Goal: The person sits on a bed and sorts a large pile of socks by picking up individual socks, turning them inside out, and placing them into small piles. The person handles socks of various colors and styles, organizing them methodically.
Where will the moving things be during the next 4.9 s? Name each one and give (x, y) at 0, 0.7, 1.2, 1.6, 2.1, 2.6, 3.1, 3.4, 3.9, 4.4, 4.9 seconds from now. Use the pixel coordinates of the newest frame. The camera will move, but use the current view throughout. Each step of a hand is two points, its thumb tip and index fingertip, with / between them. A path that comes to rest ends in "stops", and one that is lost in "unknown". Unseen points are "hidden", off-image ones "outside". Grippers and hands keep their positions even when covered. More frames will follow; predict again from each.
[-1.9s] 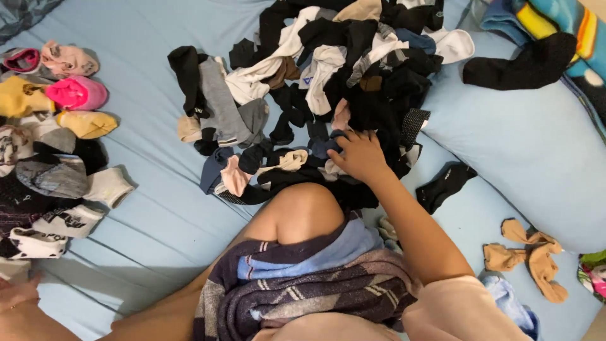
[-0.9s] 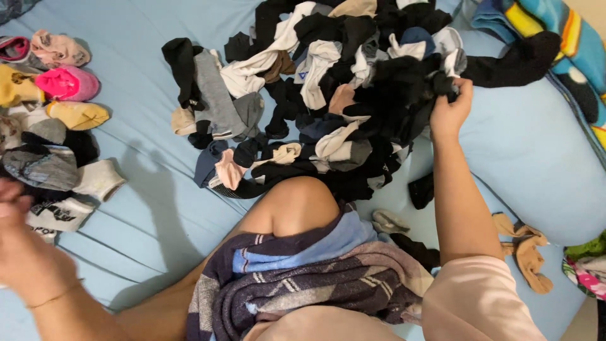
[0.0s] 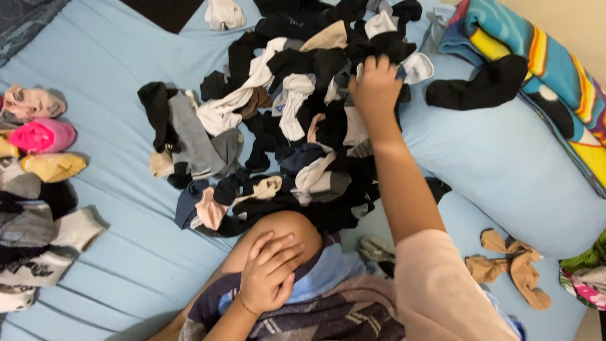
plain white sock: (294, 104) (294, 104) (300, 136) (344, 104) (360, 87) (374, 95) (382, 115) (368, 99) (292, 254) (306, 267) (295, 256)
pale pinkish-gray sock: (312, 174) (312, 174) (312, 174) (312, 174) (312, 174) (312, 174) (312, 174) (312, 174) (312, 174) (312, 174) (326, 137)
left hand: (294, 271)/(307, 260) (282, 260)/(299, 245) (280, 260)/(298, 246) (283, 264)/(300, 247) (282, 264)/(299, 248) (281, 264)/(298, 249) (281, 261)/(297, 247) (283, 266)/(298, 248) (283, 266)/(292, 242) (282, 216)/(268, 197) (258, 228)/(252, 222)
right hand: (353, 83)/(367, 68) (300, 91)/(299, 56) (350, 151)/(344, 141) (383, 105)/(385, 96) (407, 87)/(410, 99) (425, 88)/(418, 78) (412, 82)/(407, 83) (418, 81)/(403, 85) (324, 299)/(320, 292) (315, 286)/(322, 290) (339, 131)/(336, 131)

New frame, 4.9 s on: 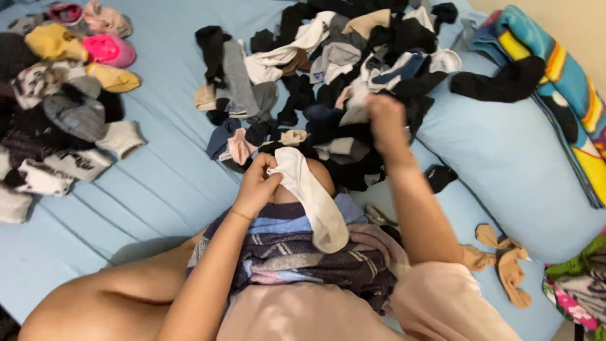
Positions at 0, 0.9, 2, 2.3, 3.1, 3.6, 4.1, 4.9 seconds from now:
plain white sock: (311, 197) (313, 197) (316, 196) (305, 193) (242, 206) (280, 187) (263, 212) (253, 209)
pale pinkish-gray sock: (357, 102) (381, 69) (348, 100) stops
left hand: (279, 172)/(276, 165) (281, 172)/(274, 172) (304, 174)/(307, 144) (269, 175)/(281, 138) (203, 165)/(194, 162) (241, 227)/(243, 186) (245, 211)/(245, 186) (243, 205)/(245, 191)
right hand: (369, 100)/(366, 100) (407, 75)/(415, 36) (322, 172)/(307, 167) (333, 187)/(325, 190) (275, 281)/(258, 263) (265, 239)/(269, 214) (283, 194)/(282, 196) (279, 202)/(279, 182)

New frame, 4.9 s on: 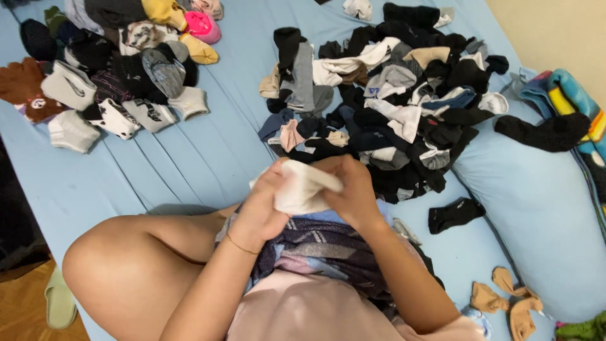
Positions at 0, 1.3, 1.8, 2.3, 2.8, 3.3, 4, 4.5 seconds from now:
plain white sock: (301, 188) (315, 229) (328, 189) (303, 117) (332, 87) stops
blue and white sock: (450, 100) (450, 100) (450, 100) (450, 100) (475, 73) (400, 94) (343, 200) (340, 198)
left hand: (297, 180)/(299, 169) (283, 220)/(305, 224) (319, 184)/(327, 183) (303, 105)/(304, 104) (323, 87)/(305, 85) (384, 126)/(378, 91) (326, 188)/(345, 177) (317, 166)/(322, 156)
right hand: (324, 189)/(329, 170) (292, 199)/(281, 193) (372, 162)/(367, 162) (409, 116)/(417, 99) (506, 58)/(506, 63) (437, 92)/(416, 82) (351, 253)/(345, 243) (349, 257)/(342, 245)

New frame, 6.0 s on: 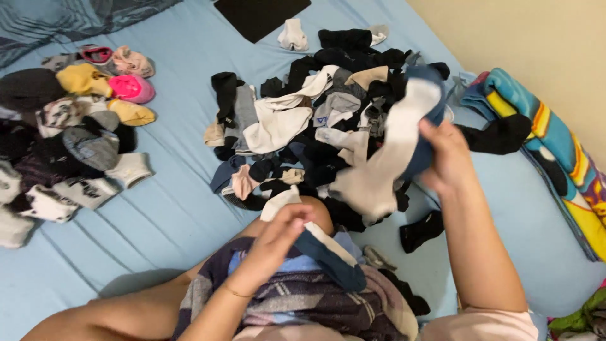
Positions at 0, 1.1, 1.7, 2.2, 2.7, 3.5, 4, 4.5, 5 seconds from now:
blue and white sock: (317, 242) (320, 238) (317, 245) (303, 219) (308, 231) (305, 213) (301, 203) (275, 221) (253, 261)
blue and white sock: (398, 147) (324, 227) (320, 237) (306, 212) (309, 223) (308, 208) (305, 198) (278, 216) (257, 256)
left hand: (298, 219)/(312, 211) (280, 185)/(270, 195) (288, 206)/(280, 203) (334, 279)/(358, 266) (320, 287)/(325, 263) (316, 246)/(310, 217) (284, 220)/(273, 208) (264, 231)/(265, 267) (235, 258)/(274, 250)
right hand: (418, 124)/(415, 115) (366, 267)/(359, 292) (359, 275)/(365, 269) (352, 293)/(363, 270) (330, 269)/(338, 259) (320, 222)/(318, 215) (313, 207)/(317, 190) (278, 248)/(277, 222) (291, 285)/(287, 257)

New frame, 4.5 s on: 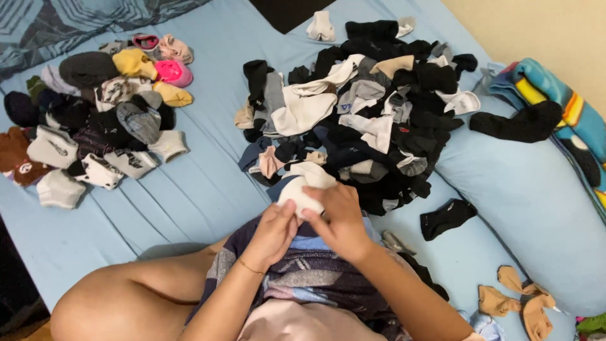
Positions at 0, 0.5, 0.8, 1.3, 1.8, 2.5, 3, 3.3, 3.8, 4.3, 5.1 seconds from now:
blue and white sock: (301, 191) (279, 230) (282, 229) (298, 212) (296, 212) (310, 200) (299, 217) (294, 207) (300, 194) (289, 215) (180, 156)
blue and white sock: (304, 189) (282, 228) (285, 227) (301, 210) (299, 210) (312, 198) (301, 217) (296, 206) (301, 194) (290, 215) (182, 155)
left hand: (291, 200)/(290, 233) (263, 222)/(299, 220) (270, 222)/(301, 225) (294, 213)/(298, 195) (291, 219)/(272, 197) (300, 221)/(296, 205) (281, 212)/(271, 223) (280, 218)/(274, 226) (306, 229)/(301, 233) (288, 227)/(277, 187) (164, 174)/(138, 158)
right hand: (304, 214)/(304, 190) (319, 236)/(316, 210) (309, 247)/(313, 220) (328, 211)/(325, 233) (303, 234)/(305, 205) (326, 215)/(328, 197) (307, 243)/(321, 226) (311, 211)/(328, 224) (304, 206)/(330, 213) (299, 204)/(310, 196) (270, 176)/(270, 167)

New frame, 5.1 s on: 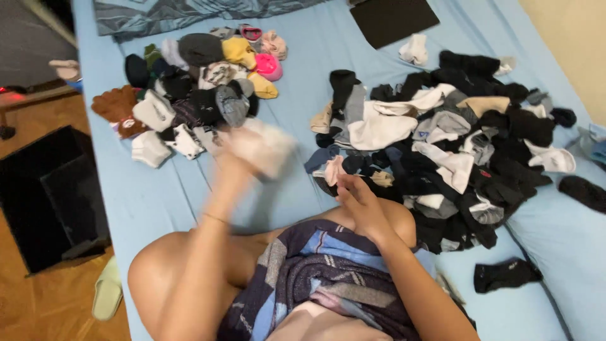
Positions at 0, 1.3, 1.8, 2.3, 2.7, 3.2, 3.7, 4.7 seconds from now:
black sock with red emblem: (492, 185) (492, 185) (492, 185) (480, 246) (489, 252) (357, 301) (381, 238) (370, 232)
right hand: (339, 190)/(338, 180) (451, 234)/(448, 224) (487, 235)/(530, 211) (477, 240)/(487, 237) (506, 254)/(498, 254) (396, 310)/(379, 289) (429, 261)/(421, 242) (393, 200)/(422, 170)

